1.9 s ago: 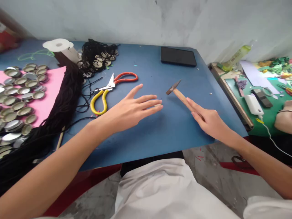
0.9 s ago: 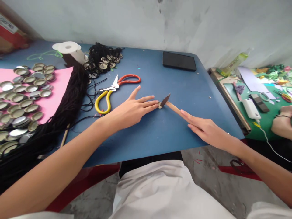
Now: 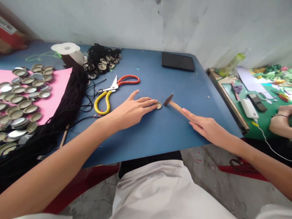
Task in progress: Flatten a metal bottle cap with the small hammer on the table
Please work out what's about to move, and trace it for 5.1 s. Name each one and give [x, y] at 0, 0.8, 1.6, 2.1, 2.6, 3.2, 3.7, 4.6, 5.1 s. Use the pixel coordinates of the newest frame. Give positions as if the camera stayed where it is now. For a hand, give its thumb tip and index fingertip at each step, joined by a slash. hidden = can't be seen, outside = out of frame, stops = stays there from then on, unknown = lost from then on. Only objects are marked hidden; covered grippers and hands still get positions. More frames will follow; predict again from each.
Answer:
small wooden-handled hammer: [177, 108] [182, 100] [179, 106] [180, 101] [179, 106] [179, 106] [176, 111] stops
right hand: [191, 123]/[182, 108] [195, 116]/[185, 101] [192, 121]/[183, 106] [193, 118]/[183, 101] [191, 121]/[182, 107] [192, 122]/[183, 105] [188, 126]/[179, 110] [191, 124]/[179, 110] [190, 123]/[180, 108]

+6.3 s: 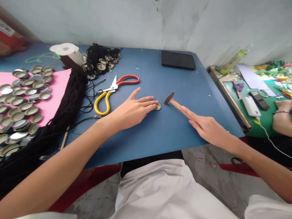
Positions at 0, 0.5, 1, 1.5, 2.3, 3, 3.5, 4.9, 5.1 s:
small wooden-handled hammer: [178, 106] [178, 106] [177, 103] [173, 107] [175, 106] [176, 107] stops
left hand: [146, 109]/[158, 109] [142, 111]/[157, 111] [139, 110]/[159, 108] [137, 110]/[157, 107] [138, 111]/[157, 107] [139, 108]/[155, 108] [137, 108]/[157, 106] [136, 107]/[156, 105] [134, 109]/[156, 108]

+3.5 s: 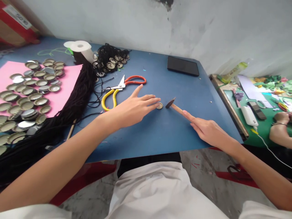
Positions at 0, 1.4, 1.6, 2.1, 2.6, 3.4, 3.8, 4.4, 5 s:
left hand: [142, 108]/[161, 108] [141, 107]/[160, 107] [139, 109]/[159, 109] [139, 108]/[158, 108] [141, 108]/[159, 108] [145, 109]/[159, 108] [144, 109]/[160, 108] [148, 106]/[160, 106] [145, 107]/[159, 107]

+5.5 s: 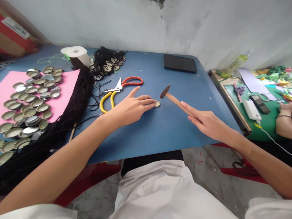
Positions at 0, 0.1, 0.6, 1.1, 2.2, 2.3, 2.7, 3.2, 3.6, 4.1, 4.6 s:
small wooden-handled hammer: [177, 103] [173, 106] [176, 106] [177, 105] [176, 105] [184, 91] [174, 108] [174, 108] [174, 108] [175, 108] [178, 98]
left hand: [143, 108]/[158, 107] [143, 108]/[158, 107] [141, 108]/[157, 106] [143, 108]/[157, 106] [142, 109]/[158, 105] [141, 108]/[158, 105] [144, 108]/[158, 105] [141, 106]/[158, 104] [139, 107]/[159, 105] [148, 107]/[159, 105] [149, 109]/[159, 104]
right hand: [189, 117]/[181, 102] [188, 118]/[178, 105] [191, 120]/[179, 106] [192, 119]/[180, 105] [192, 118]/[180, 104] [195, 113]/[186, 95] [189, 122]/[178, 107] [189, 122]/[178, 107] [189, 122]/[178, 107] [189, 122]/[178, 107] [192, 116]/[182, 98]

